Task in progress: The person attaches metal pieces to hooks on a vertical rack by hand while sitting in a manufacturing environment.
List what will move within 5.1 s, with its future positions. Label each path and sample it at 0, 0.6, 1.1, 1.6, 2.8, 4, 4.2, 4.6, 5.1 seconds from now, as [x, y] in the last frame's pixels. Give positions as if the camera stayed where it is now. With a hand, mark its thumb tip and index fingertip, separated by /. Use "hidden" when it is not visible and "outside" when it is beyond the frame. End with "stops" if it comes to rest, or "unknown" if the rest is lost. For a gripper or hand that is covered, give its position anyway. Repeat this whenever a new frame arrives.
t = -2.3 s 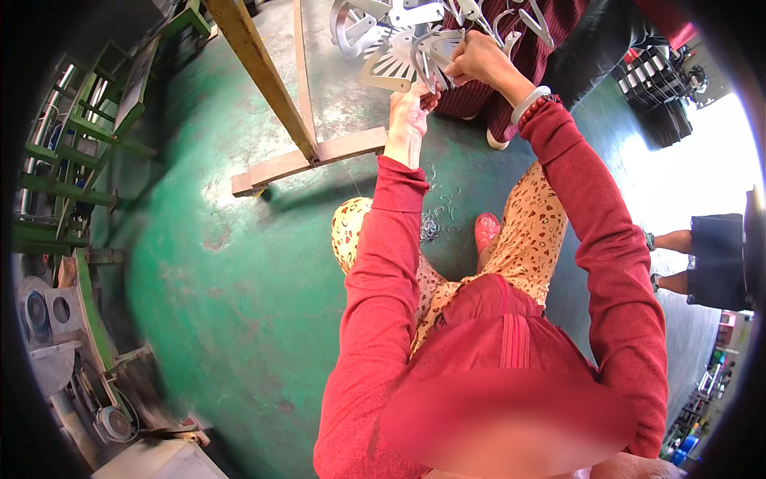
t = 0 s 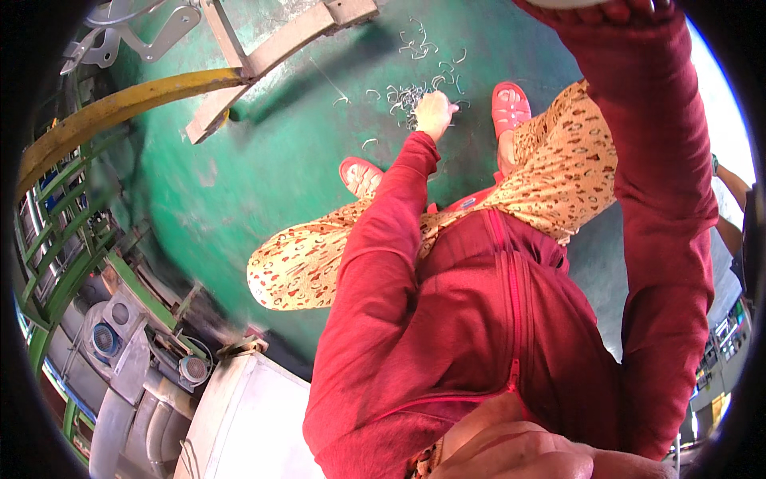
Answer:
small curved wire hook: [452, 105] hidden hidden outside outside outside outside outside outside
left hand: [457, 107]/[448, 106] [473, 71]/[472, 74] [409, 21]/[415, 22] outside outside outside outside outside outside

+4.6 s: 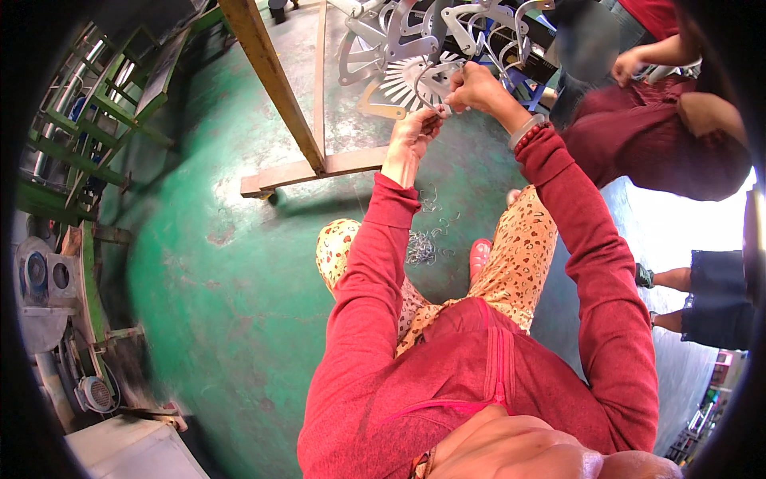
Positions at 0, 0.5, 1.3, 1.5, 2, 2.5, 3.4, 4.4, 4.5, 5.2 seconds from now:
chain of linked silver metal brackets: [457, 42] [452, 37] [476, 19] [482, 26] outside outside outside outside outside [607, 130]
left hand: [433, 107]/[439, 108] [436, 108]/[438, 110] [434, 106]/[433, 104] [430, 107]/[431, 105] [421, 114]/[426, 108] [391, 103]/[395, 103] [351, 163]/[352, 156] [392, 211]/[390, 201] [400, 200]/[400, 189] unknown
right hand: [450, 102]/[460, 100] [451, 106]/[454, 102] [453, 97]/[460, 98] [449, 97]/[452, 99] [440, 109]/[450, 81] [495, 148]/[495, 123] unknown

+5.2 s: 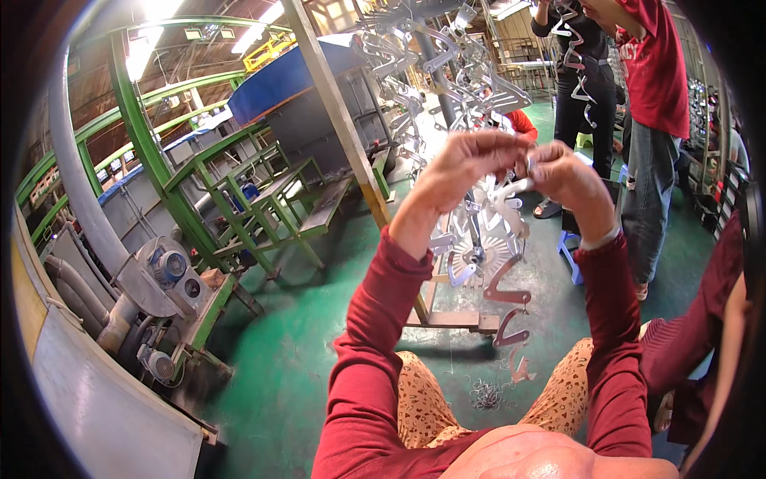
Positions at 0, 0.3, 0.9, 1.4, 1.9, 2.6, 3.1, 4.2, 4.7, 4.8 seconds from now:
chain of linked silver metal brackets: [503, 275] [498, 284] [513, 261] [521, 269] [525, 275] [526, 280] [537, 291] [554, 293] [556, 301] [556, 309]
vertical spoked rack loaded with metal brackets: [449, 120] [449, 120] [449, 120] [449, 120] [449, 120] [449, 120] [472, 170] hidden hidden [502, 223]
left hand: [518, 157]/[527, 145] [515, 214]/[520, 207] [512, 219]/[512, 219] [514, 220]/[513, 220] [521, 224]/[518, 219] [513, 202]/[508, 199] [460, 62]/[436, 58] unknown
right hand: [532, 174]/[527, 172] [524, 220]/[517, 215] [517, 234]/[508, 226] [523, 235]/[510, 236] [516, 241]/[524, 223] [525, 239]/[524, 232] [536, 238]/[535, 230] [559, 238]/[556, 229] [559, 251]/[559, 240] [560, 256]/[560, 245]

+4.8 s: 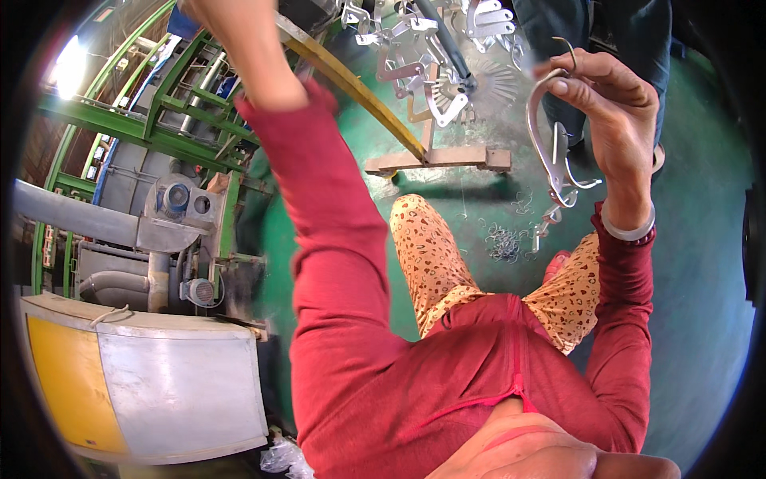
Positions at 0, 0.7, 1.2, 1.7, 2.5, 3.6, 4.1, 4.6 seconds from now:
chain of linked silver metal brackets: [557, 177] [616, 158] [616, 153] [598, 158] [593, 159] [595, 170] [597, 178] [595, 179]
vertical spoked rack loaded with metal brackets: [437, 36] [412, 0] outside outside outside outside outside outside
left hand: outside [450, 76]/[426, 75] [449, 71]/[411, 67] [429, 53]/[391, 43] [410, 16]/[395, 21] [398, 8]/[390, 14] [401, 10]/[385, 17] unknown
right hand: [559, 87]/[558, 68] [613, 86]/[622, 72] [607, 88]/[613, 67] [590, 105]/[592, 78] [573, 95]/[579, 78] [585, 102]/[592, 77] [586, 100]/[594, 77] [579, 97]/[587, 75]

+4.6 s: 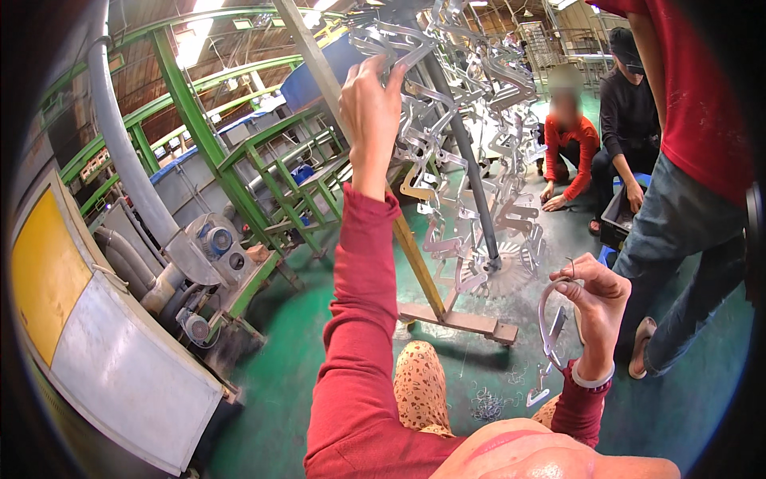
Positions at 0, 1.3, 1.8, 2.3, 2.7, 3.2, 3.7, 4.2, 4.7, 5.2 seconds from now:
chain of linked silver metal brackets: [551, 347] [512, 339] [492, 353] [489, 331] [498, 299] [484, 278] [465, 277] [467, 226] [460, 184] [468, 170]
vertical spoked rack loaded with metal brackets: [461, 134] [458, 194] [458, 194] [458, 194] [458, 194] [458, 194] [458, 194] [463, 136] [481, 140] [472, 142]
left hand: [400, 66]/[380, 60] [509, 290]/[521, 274] [488, 304]/[499, 299] [509, 281]/[515, 274] [507, 213]/[527, 195] [494, 179]/[510, 147] [476, 135]/[488, 99] [389, 66]/[389, 67] [437, 45]/[428, 48] [417, 39]/[410, 44]
right hand: [555, 290]/[564, 274] [508, 307]/[513, 297] [488, 324]/[491, 315] [508, 300]/[514, 284] [524, 250]/[522, 227] [500, 221]/[512, 201] [486, 174]/[489, 173] [461, 87]/[468, 96] [434, 34]/[441, 42] [436, 14]/[445, 23]

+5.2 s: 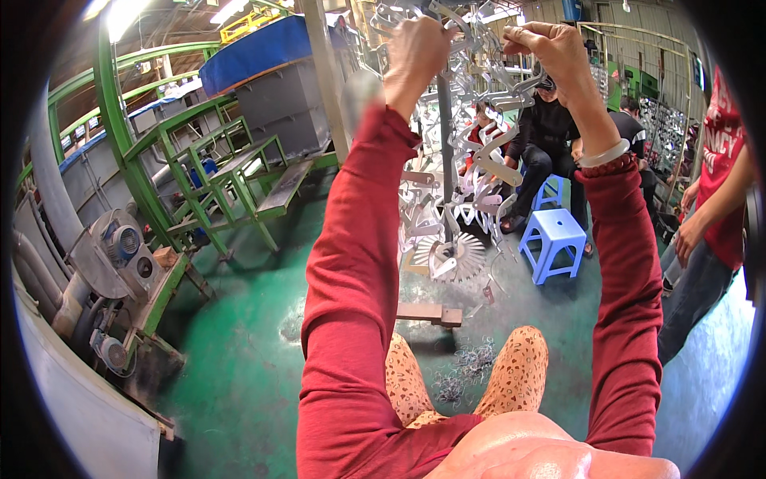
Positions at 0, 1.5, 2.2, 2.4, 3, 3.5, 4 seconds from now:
chain of linked silver metal brackets: [493, 162] [534, 202] [523, 185] [515, 179] [504, 142] [500, 143] [496, 143]
vertical spoked rack loaded with metal brackets: [445, 138] [439, 136] [444, 133] [445, 136] [450, 121] [448, 123] [453, 118]
left hand: [457, 37]/[441, 38] [465, 52]/[443, 44] [476, 47]/[452, 42] [464, 39]/[435, 39] outside outside outside
right hand: [511, 30]/[507, 38] [559, 70]/[553, 85] [536, 45]/[529, 51] [531, 36]/[522, 42] [518, 8]/[512, 12] outside outside

